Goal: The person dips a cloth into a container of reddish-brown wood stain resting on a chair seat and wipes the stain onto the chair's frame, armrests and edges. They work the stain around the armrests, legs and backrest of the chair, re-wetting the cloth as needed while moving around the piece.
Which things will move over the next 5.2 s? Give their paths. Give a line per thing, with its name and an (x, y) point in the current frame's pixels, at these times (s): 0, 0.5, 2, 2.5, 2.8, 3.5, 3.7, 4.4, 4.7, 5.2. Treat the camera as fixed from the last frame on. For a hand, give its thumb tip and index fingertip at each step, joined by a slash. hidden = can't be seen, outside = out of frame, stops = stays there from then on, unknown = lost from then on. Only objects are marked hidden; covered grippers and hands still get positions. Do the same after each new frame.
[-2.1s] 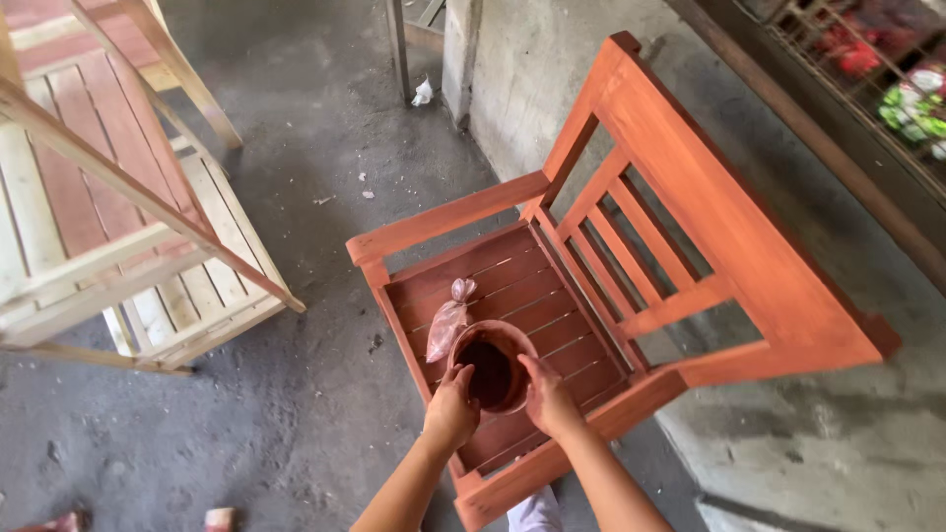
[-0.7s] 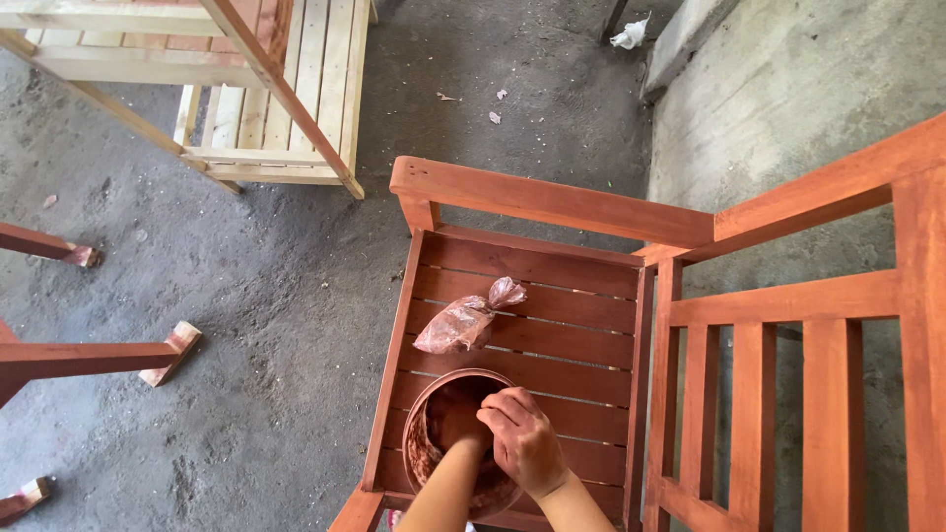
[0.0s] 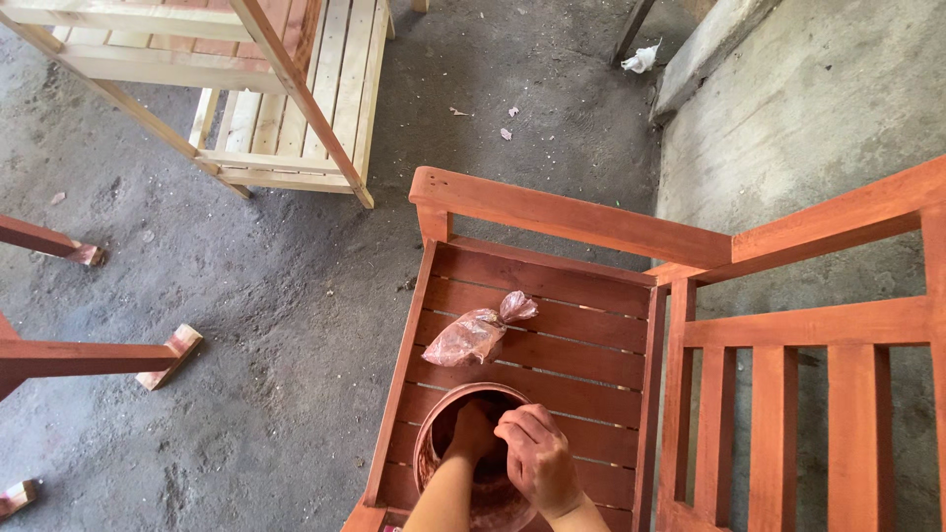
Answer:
stain-soaked brown cloth: (470, 426) (469, 436) (473, 467) (462, 460) (459, 471) (447, 456) stops
left hand: (505, 411)/(502, 397) (517, 445)/(506, 417) (465, 478)/(423, 429) (418, 432)/(424, 431) (423, 440)/(440, 431) (425, 423)/(440, 444) (419, 421)/(438, 434) (418, 425)/(428, 441) (401, 427)/(440, 446) (406, 410)/(439, 411)
right hand: (510, 431)/(500, 428) (508, 439)/(500, 434) (506, 428)/(475, 423) (474, 424)/(464, 413) (473, 417)/(461, 402) (437, 418)/(473, 396) (441, 415)/(469, 399) (443, 410)/(445, 424) (446, 421)/(458, 419) (452, 421)/(465, 405)

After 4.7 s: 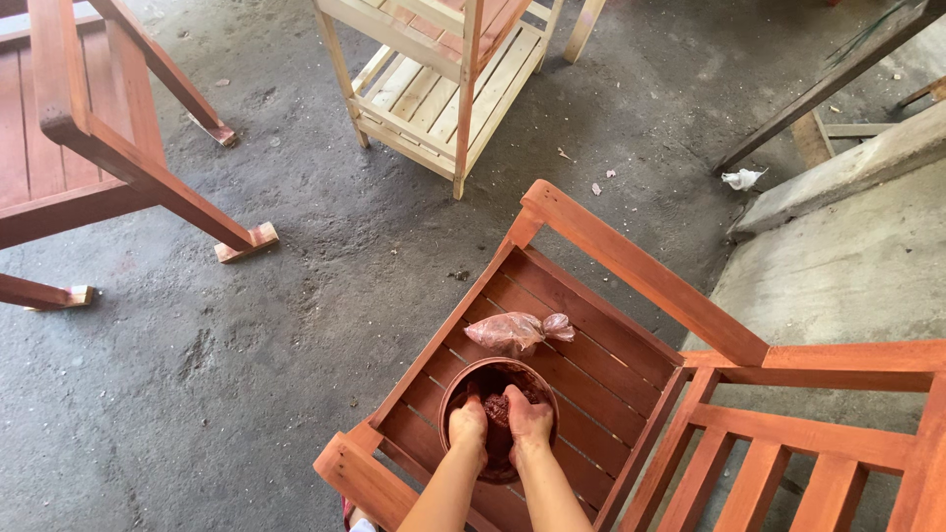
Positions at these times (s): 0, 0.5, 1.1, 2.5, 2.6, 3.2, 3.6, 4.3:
left hand: (472, 376)/(489, 406) (482, 366)/(499, 381) (510, 387)/(514, 404) (478, 389)/(495, 399) (479, 391)/(499, 400) (488, 381)/(507, 390) (483, 389)/(496, 389) (484, 391)/(508, 405)
right hand: (508, 387)/(510, 393) (512, 389)/(519, 385) (512, 379)/(497, 393) (486, 399)/(498, 410) (487, 400)/(503, 411) (496, 385)/(511, 385) (493, 388)/(508, 391) (496, 400)/(512, 408)

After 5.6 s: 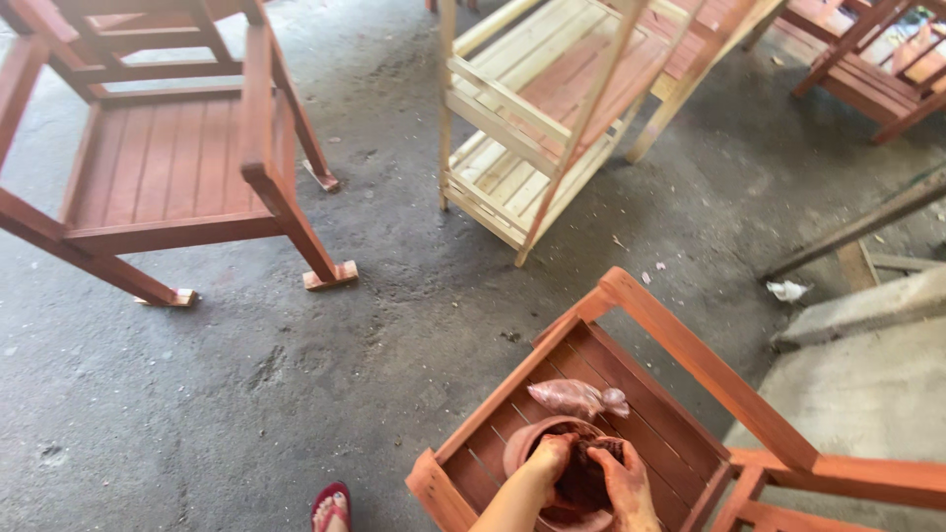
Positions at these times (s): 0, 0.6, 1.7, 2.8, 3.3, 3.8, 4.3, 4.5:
stain-soaked brown cloth: (585, 465) (204, 196) outside outside outside outside outside outside
left hand: (577, 420)/(593, 430) (202, 155)/(228, 164) outside outside outside outside outside outside
right hand: (588, 441)/(592, 433) (187, 159)/(200, 152) outside outside outside outside outside outside

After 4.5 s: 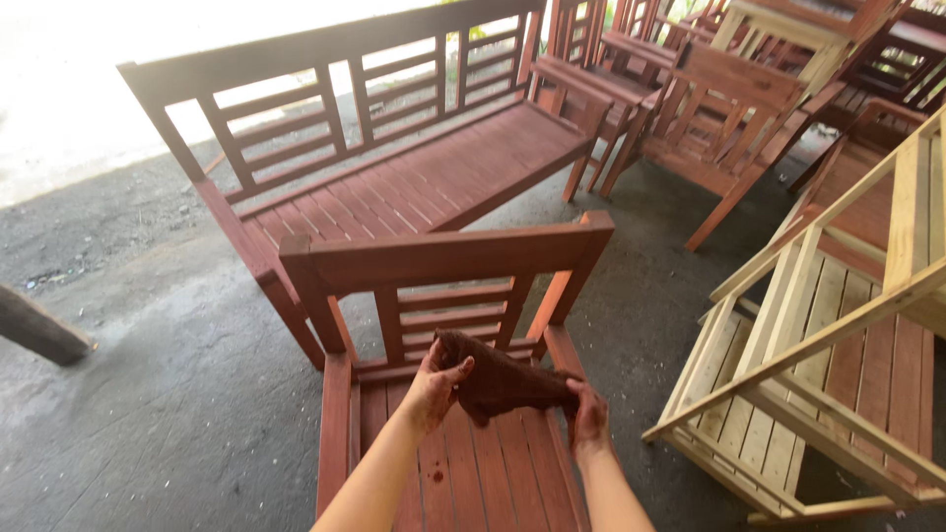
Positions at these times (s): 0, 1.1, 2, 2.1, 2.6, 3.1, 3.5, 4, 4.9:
stain-soaked brown cloth: (498, 381) (477, 405) (477, 405) (482, 405) (587, 439) (644, 494) (641, 524) (623, 521) (557, 349)
left hand: (475, 357)/(464, 331) (427, 397)/(423, 378) (484, 401)/(466, 377) (489, 411)/(475, 389) (594, 425)/(591, 415) (619, 467)/(607, 470) (621, 495)/(612, 486) (579, 508)/(570, 498) (530, 410)/(531, 403)
right hand: (569, 372)/(556, 370) (527, 400)/(536, 382) (512, 372)/(481, 387) (525, 381)/(500, 387) (629, 412)/(576, 404) (658, 481)/(644, 467) (654, 512)/(639, 491) outside/(625, 479) (542, 350)/(575, 325)

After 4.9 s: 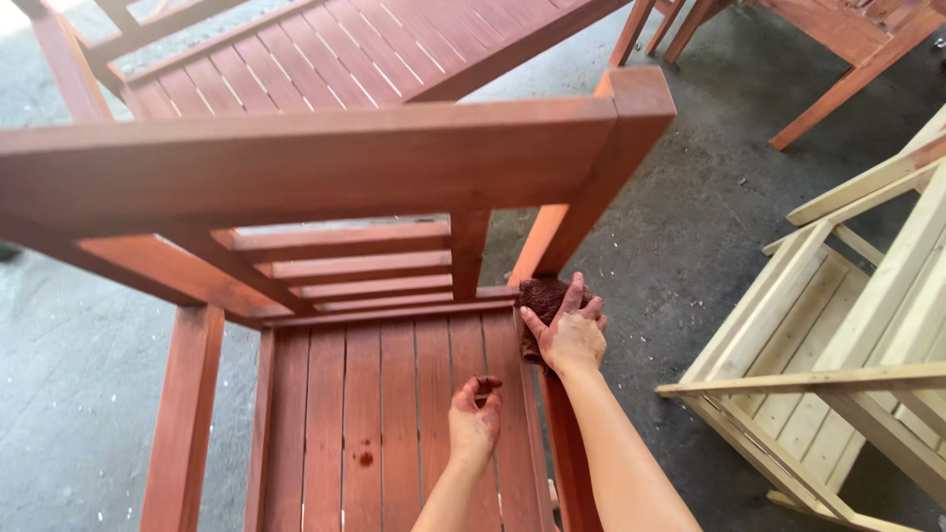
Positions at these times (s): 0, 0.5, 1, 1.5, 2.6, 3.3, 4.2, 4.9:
stain-soaked brown cloth: (545, 310) (545, 298) (545, 301) (567, 434) outside outside outside outside
left hand: (495, 394)/(498, 384) (495, 373)/(500, 360) (503, 397)/(500, 380) (523, 471)/(516, 448) outside outside outside outside
right hand: (522, 310)/(581, 275) (516, 315)/(551, 284) (525, 340)/(548, 294) (544, 481)/(570, 419) outside outside outside outside

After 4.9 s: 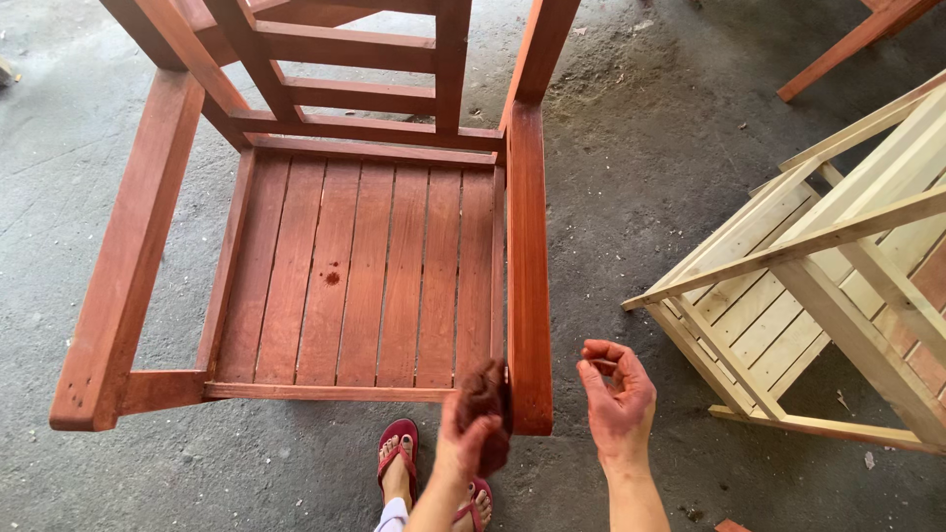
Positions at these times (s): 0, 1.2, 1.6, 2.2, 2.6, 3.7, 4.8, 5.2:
stain-soaked brown cloth: (485, 414) (494, 190) (488, 158) (498, 236) (497, 340) (603, 356) (548, 388) (552, 287)
left hand: (500, 418)/(479, 384) (505, 155)/(508, 173) (483, 114)/(484, 134) (511, 214)/(500, 205) (511, 332)/(497, 320) (600, 305)/(586, 295) (471, 333)/(468, 324) (480, 281)/(478, 271)
right hand: (581, 362)/(584, 348) (556, 213)/(557, 202) (570, 222)/(568, 211) (568, 252)/(563, 241) (568, 303)/(563, 292) (600, 319)/(565, 302) (550, 378)/(559, 359) (553, 276)/(556, 266)

